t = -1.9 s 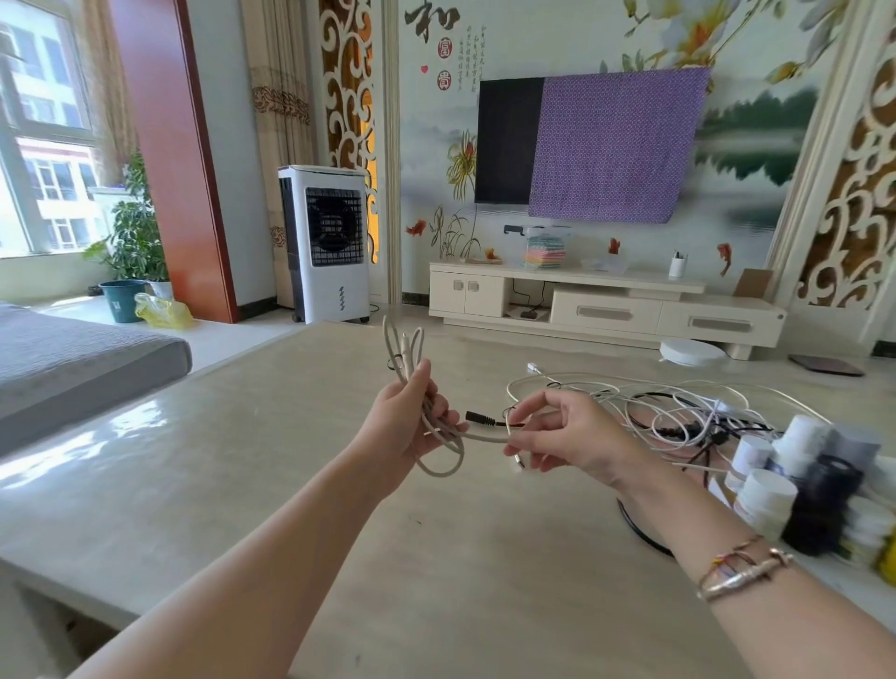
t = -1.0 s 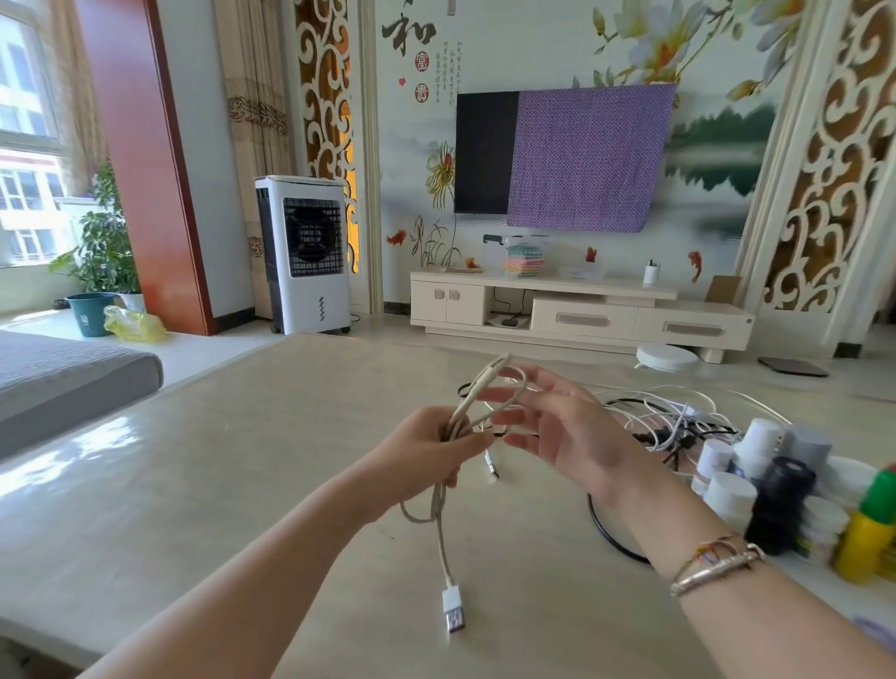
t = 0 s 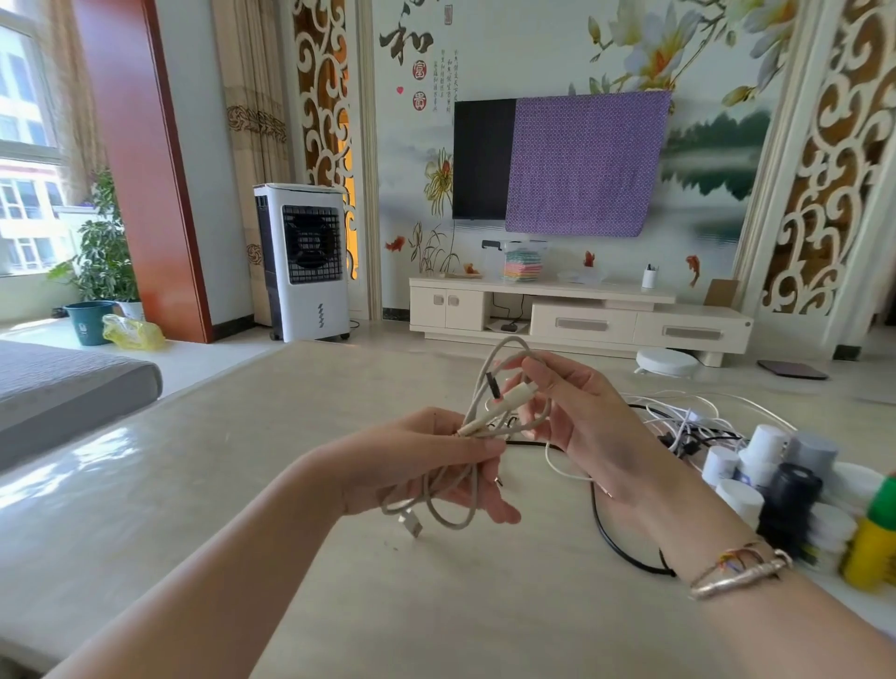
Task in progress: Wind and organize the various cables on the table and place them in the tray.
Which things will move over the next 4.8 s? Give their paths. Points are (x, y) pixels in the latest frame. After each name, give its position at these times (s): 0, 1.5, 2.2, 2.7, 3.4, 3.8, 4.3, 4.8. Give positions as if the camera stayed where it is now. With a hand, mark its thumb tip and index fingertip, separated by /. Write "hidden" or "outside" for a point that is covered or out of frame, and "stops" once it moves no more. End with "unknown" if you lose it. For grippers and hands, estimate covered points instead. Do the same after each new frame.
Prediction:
thick beige USB cable with black tie: (473, 431) (469, 408) (453, 410) (438, 392) (440, 409) (486, 403) (509, 416) (487, 425)
left hand: (506, 452)/(493, 479) (472, 404)/(459, 434) (480, 431)/(498, 419) (480, 394)/(473, 403) (460, 375)/(461, 399) (515, 394)/(502, 429) (523, 428)/(484, 452) (477, 428)/(448, 451)
right hand: (522, 365)/(495, 370) (491, 396)/(486, 382) (460, 411)/(462, 405) (479, 422)/(463, 417) (511, 376)/(486, 353) (540, 331)/(499, 361) (538, 332)/(490, 345) (504, 391)/(485, 394)

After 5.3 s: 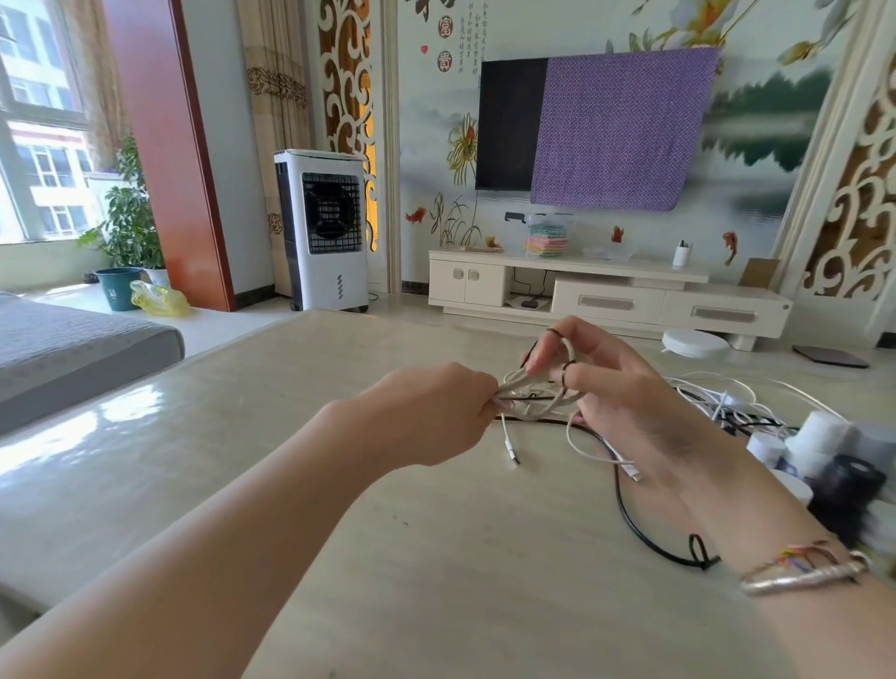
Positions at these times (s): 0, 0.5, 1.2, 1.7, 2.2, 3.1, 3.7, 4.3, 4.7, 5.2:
thick beige USB cable with black tie: (512, 396) (515, 410) (500, 431) (504, 412) (770, 412) outside outside outside stops
thin white USB cable with black tie: (574, 440) (574, 440) (574, 440) (574, 440) (574, 440) (574, 440) (574, 440) (574, 440) (574, 440) (530, 400)
left hand: (499, 387)/(467, 406) (509, 415)/(469, 437) (510, 454)/(493, 431) (515, 426)/(508, 420) (687, 447)/(647, 416) outside outside (839, 531)/(826, 538) (526, 436)/(541, 447) (514, 438)/(522, 447)
right hand: (548, 384)/(543, 370) (529, 382)/(551, 399) (499, 424)/(522, 421) (503, 420)/(508, 384) (771, 422)/(770, 391) outside outside outside (703, 436)/(661, 437) (560, 430)/(550, 407)

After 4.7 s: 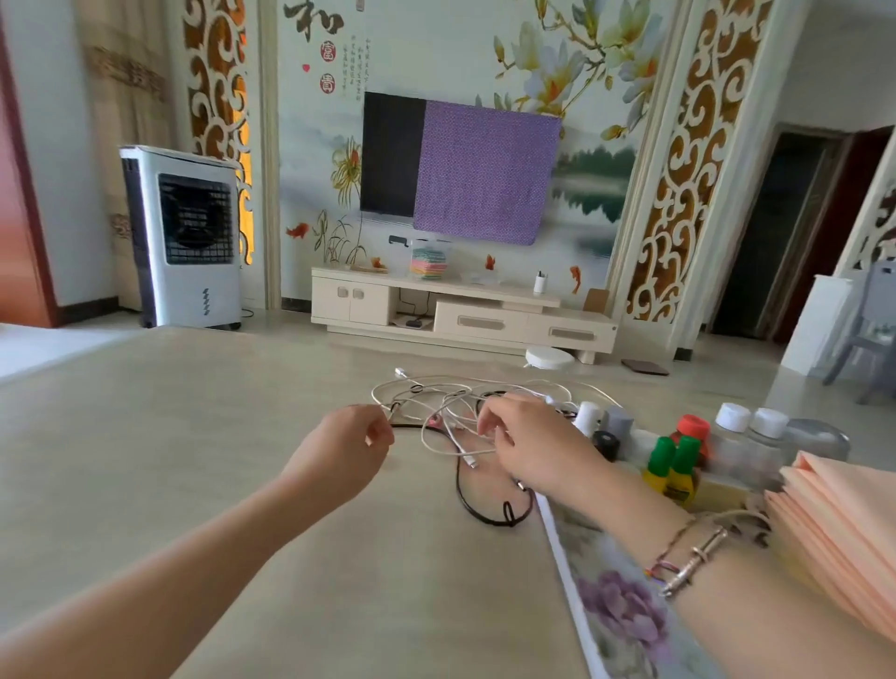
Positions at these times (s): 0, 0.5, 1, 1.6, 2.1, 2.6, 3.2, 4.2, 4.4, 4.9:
thin white USB cable with black tie: (427, 417) (388, 407) (350, 440) (323, 363) (312, 351) (291, 312) (262, 387) (319, 440) (321, 451) (311, 395)
left hand: (374, 435)/(387, 444) (370, 441)/(379, 449) (313, 466)/(301, 456) (298, 418)/(308, 416) (240, 351)/(279, 364) (250, 345)/(282, 372) (277, 356)/(273, 374) (332, 423)/(336, 443) (345, 440)/(345, 454) (315, 388)/(315, 405)
right hand: (504, 423)/(478, 427) (413, 431)/(406, 413) (378, 424)/(346, 409) (331, 362)/(323, 373) (350, 406)/(337, 414) (307, 337)/(306, 344) (286, 422)/(278, 441) (345, 463)/(361, 452) (337, 461)/(367, 444) (377, 412)/(381, 426)

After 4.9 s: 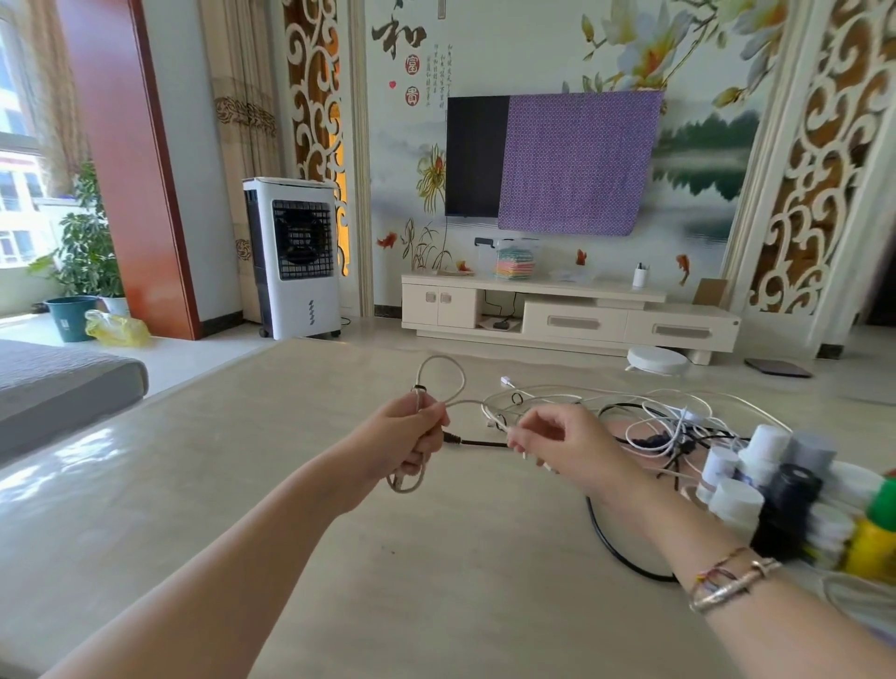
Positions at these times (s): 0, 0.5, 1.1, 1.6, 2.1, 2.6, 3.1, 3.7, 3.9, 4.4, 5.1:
thin white USB cable with black tie: (437, 413) (476, 418) (472, 419) (478, 426) (420, 400) (443, 448) (471, 439) (463, 429) (464, 433) (471, 438) (470, 439)
left hand: (442, 406)/(444, 425) (500, 445)/(479, 450) (508, 435)/(464, 442) (505, 402)/(483, 453) (429, 364)/(426, 393) (452, 414)/(447, 440) (503, 445)/(495, 452) (500, 419)/(464, 433) (503, 422)/(480, 440) (496, 433)/(491, 441) (496, 431)/(494, 439)
right hand: (506, 433)/(512, 449) (518, 398)/(515, 402) (519, 425)/(500, 378) (470, 468)/(473, 462) (483, 475)/(468, 475) (483, 459)/(485, 465) (498, 431)/(517, 427) (532, 396)/(510, 404) (532, 387)/(528, 389) (527, 394)/(524, 400) (523, 393)/(516, 392)

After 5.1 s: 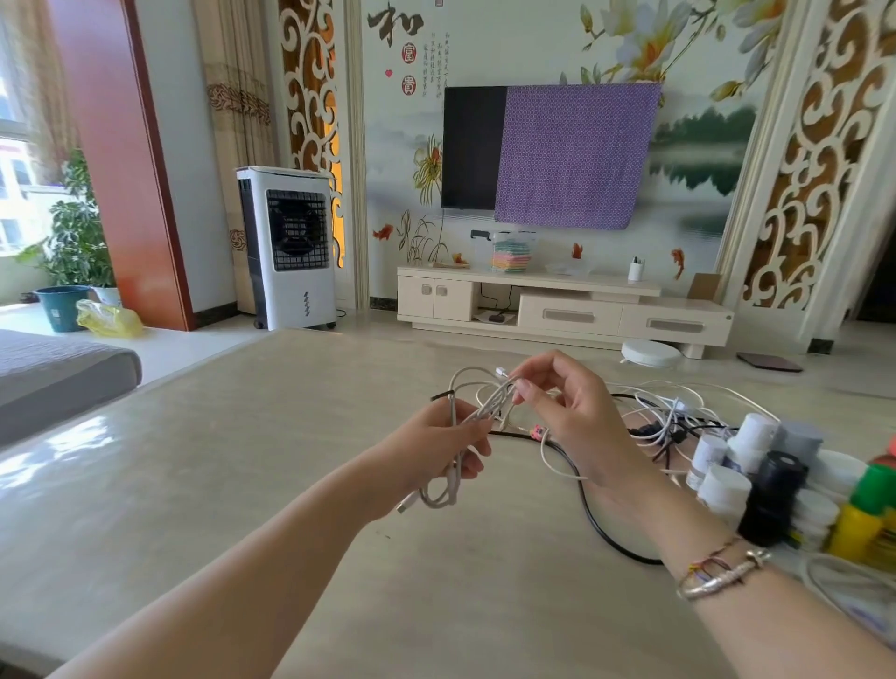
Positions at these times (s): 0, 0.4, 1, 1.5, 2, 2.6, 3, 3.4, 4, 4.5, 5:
thin white USB cable with black tie: (465, 426) (474, 423) (463, 430) (466, 426) (467, 431) (466, 424) (465, 422) (458, 423) (447, 418) (432, 400) (490, 412)
left hand: (491, 418)/(489, 426) (478, 429)/(466, 443) (491, 438)/(481, 453) (496, 440)/(501, 452) (489, 438)/(493, 433) (478, 411)/(487, 415) (479, 422)/(480, 417) (476, 428)/(469, 420) (484, 402)/(470, 415) (462, 382)/(455, 387) (518, 405)/(499, 422)
right hand: (518, 381)/(511, 379) (474, 415)/(465, 398) (471, 420)/(469, 414) (483, 412)/(481, 405) (491, 423)/(482, 425) (494, 397)/(497, 401) (499, 396)/(496, 395) (489, 412)/(481, 411) (488, 412)/(487, 416) (520, 382)/(501, 364) (555, 341)/(501, 348)

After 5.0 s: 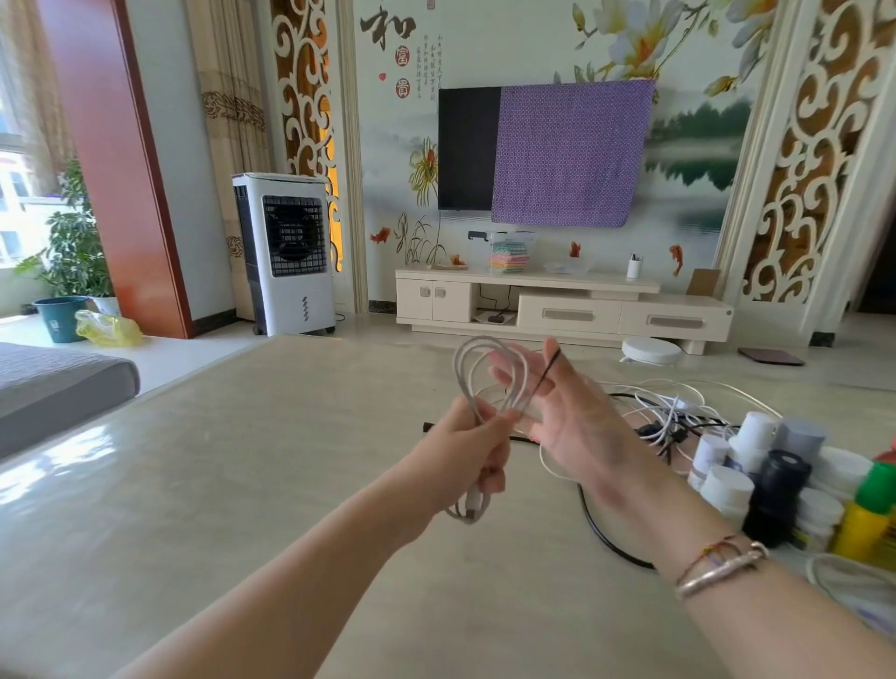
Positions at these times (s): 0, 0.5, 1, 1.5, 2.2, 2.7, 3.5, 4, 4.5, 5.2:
thin white USB cable with black tie: (484, 417) (488, 481) (491, 455) (492, 445) outside (891, 610) stops
black cable: (585, 507) (585, 507) (585, 507) (585, 507) (585, 507) (585, 507) (510, 440) (500, 437) (477, 430) (457, 415)
left hand: (513, 409)/(494, 427) (507, 485)/(485, 508) (494, 458)/(479, 463) (491, 458)/(485, 447) (814, 574)/(821, 568) (770, 529)/(782, 547) (440, 440)/(456, 445) (421, 437)/(446, 436) (442, 441)/(442, 445) (424, 399)/(434, 429)
right hand: (548, 344)/(495, 351) (481, 443)/(467, 444) (499, 442)/(507, 433) (511, 404)/(521, 405) outside outside (534, 449)/(531, 434) (541, 431)/(517, 420) (458, 430)/(458, 427) (476, 439)/(474, 438)

